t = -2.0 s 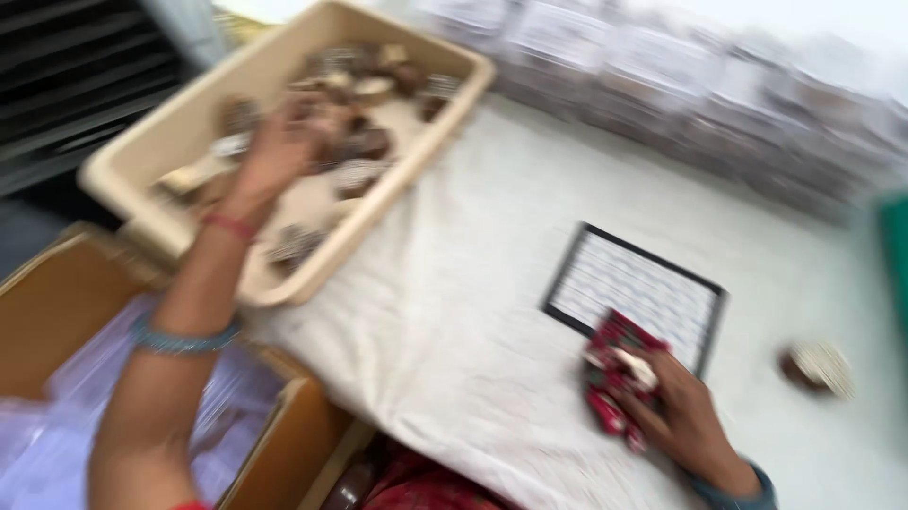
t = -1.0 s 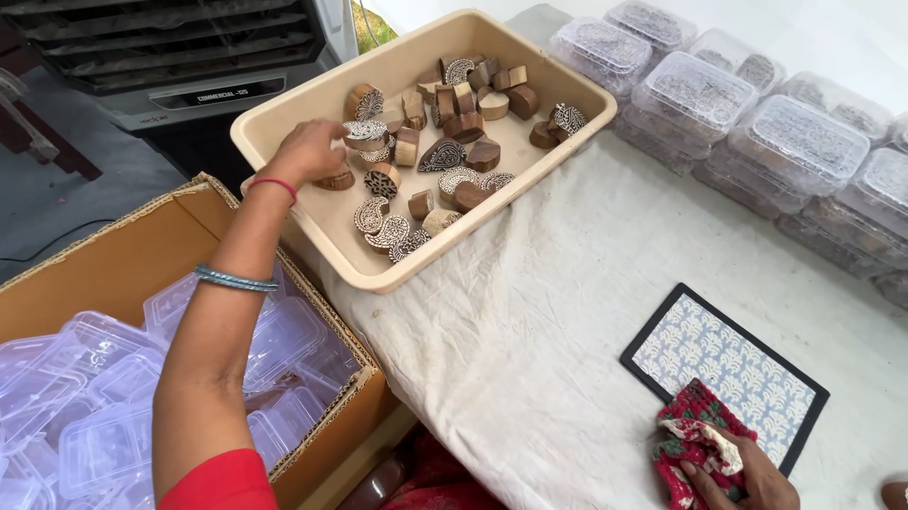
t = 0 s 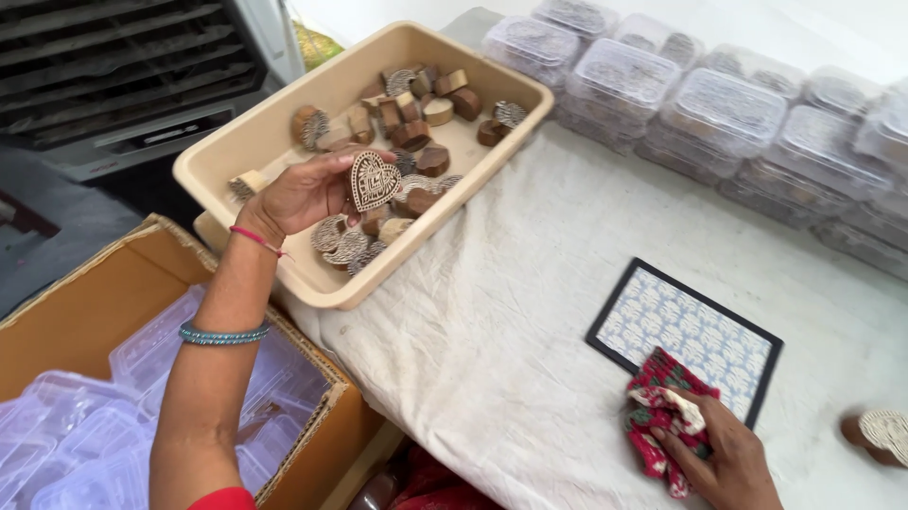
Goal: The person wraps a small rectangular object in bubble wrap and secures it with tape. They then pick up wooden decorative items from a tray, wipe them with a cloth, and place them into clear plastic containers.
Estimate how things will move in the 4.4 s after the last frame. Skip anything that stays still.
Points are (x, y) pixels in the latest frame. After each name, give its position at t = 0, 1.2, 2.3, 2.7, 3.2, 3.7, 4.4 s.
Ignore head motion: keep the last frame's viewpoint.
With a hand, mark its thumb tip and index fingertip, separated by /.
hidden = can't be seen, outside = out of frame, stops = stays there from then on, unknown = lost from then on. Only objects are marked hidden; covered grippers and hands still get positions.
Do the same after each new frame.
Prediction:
red patterned cloth: (667, 418) (676, 426) (677, 427) (660, 416) (660, 405) (782, 405) (750, 368)
heart-shaped carved wooden block: (373, 180) (259, 209) (259, 209) hidden hidden hidden hidden
paisley carved wooden block: hidden hidden hidden (439, 67) (671, 265) (702, 333) (699, 362)
left hand: (347, 158)/(389, 156) (371, 170)/(361, 165) (419, 142)/(416, 124) (415, 61)/(441, 67) (682, 292)/(681, 222) (695, 364)/(721, 280) (697, 392)/(726, 307)
right hand: (655, 430)/(672, 392) (665, 442)/(681, 404) (665, 440)/(680, 399) (650, 434)/(661, 386) (649, 425)/(664, 385) (775, 400)/(809, 382) (712, 391)/(735, 363)

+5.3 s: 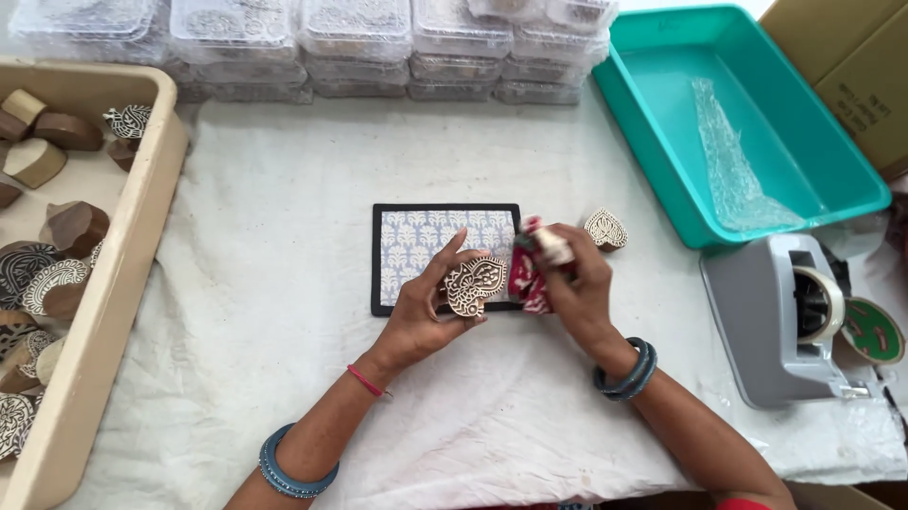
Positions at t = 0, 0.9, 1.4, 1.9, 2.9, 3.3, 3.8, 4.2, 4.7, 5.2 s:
red patterned cloth: (536, 265) (500, 297) (507, 293) (483, 292) (493, 257) (527, 251) (484, 287) (496, 264) (508, 245) (527, 239)
paisley carved wooden block: (472, 285) (450, 255) (460, 249) (454, 280) (453, 267) (453, 251) (468, 243) (450, 236) (473, 268) (498, 247)
left hand: (484, 317)/(463, 227) (474, 290)/(450, 232) (464, 275)/(458, 227) (457, 265)/(464, 234) (472, 288)/(460, 234) (465, 279)/(446, 227) (474, 267)/(454, 241) (407, 232)/(439, 229) (446, 226)/(484, 233) (505, 261)/(488, 223)
right hand: (537, 259)/(541, 233) (489, 292)/(491, 264) (495, 289)/(492, 257) (469, 309)/(479, 254) (481, 291)/(478, 240) (525, 283)/(508, 241) (480, 289)/(494, 239) (501, 292)/(495, 257) (490, 306)/(475, 302) (531, 269)/(515, 248)

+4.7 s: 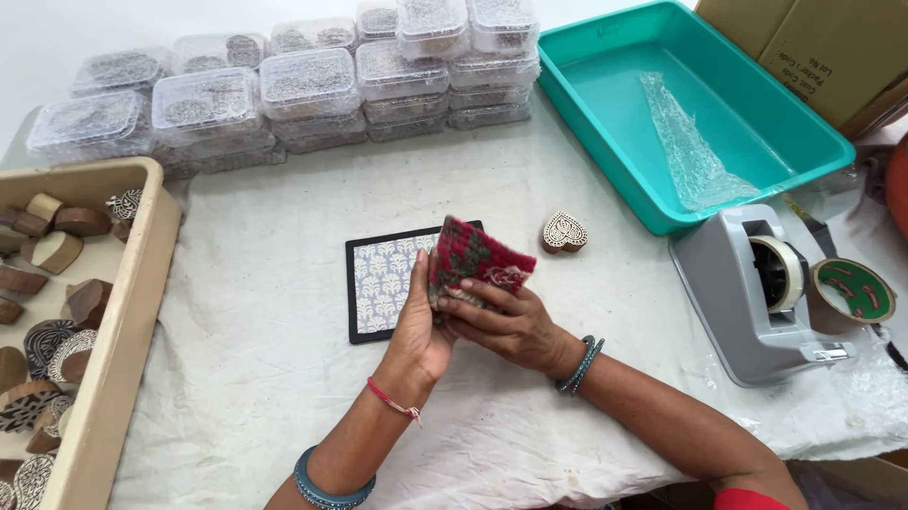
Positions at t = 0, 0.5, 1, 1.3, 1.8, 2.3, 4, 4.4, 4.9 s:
red patterned cloth: (475, 264) (488, 255) (492, 255) (485, 291) (475, 321) (475, 332) (494, 310) (516, 294) (492, 238)
paisley carved wooden block: (436, 288) (452, 265) (454, 268) (412, 214) (530, 212) (543, 224) stops
clear plastic hinged container: hidden hidden hidden hidden hidden hidden outside (424, 215) (425, 250)
left hand: (416, 254)/(456, 255) (473, 278)/(455, 246) (463, 283)/(453, 231) (416, 238)/(394, 190) (527, 216)/(510, 217) (540, 256)/(531, 215) (49, 395)/outside (380, 214)/(388, 203) (384, 218)/(406, 230)
right hand: (467, 322)/(450, 320) (499, 282)/(476, 265) (499, 283)/(476, 264) (489, 306)/(469, 290) (462, 369)/(437, 352) (479, 362)/(449, 341) (510, 300)/(488, 279) (522, 279)/(512, 257) (504, 230)/(511, 196)

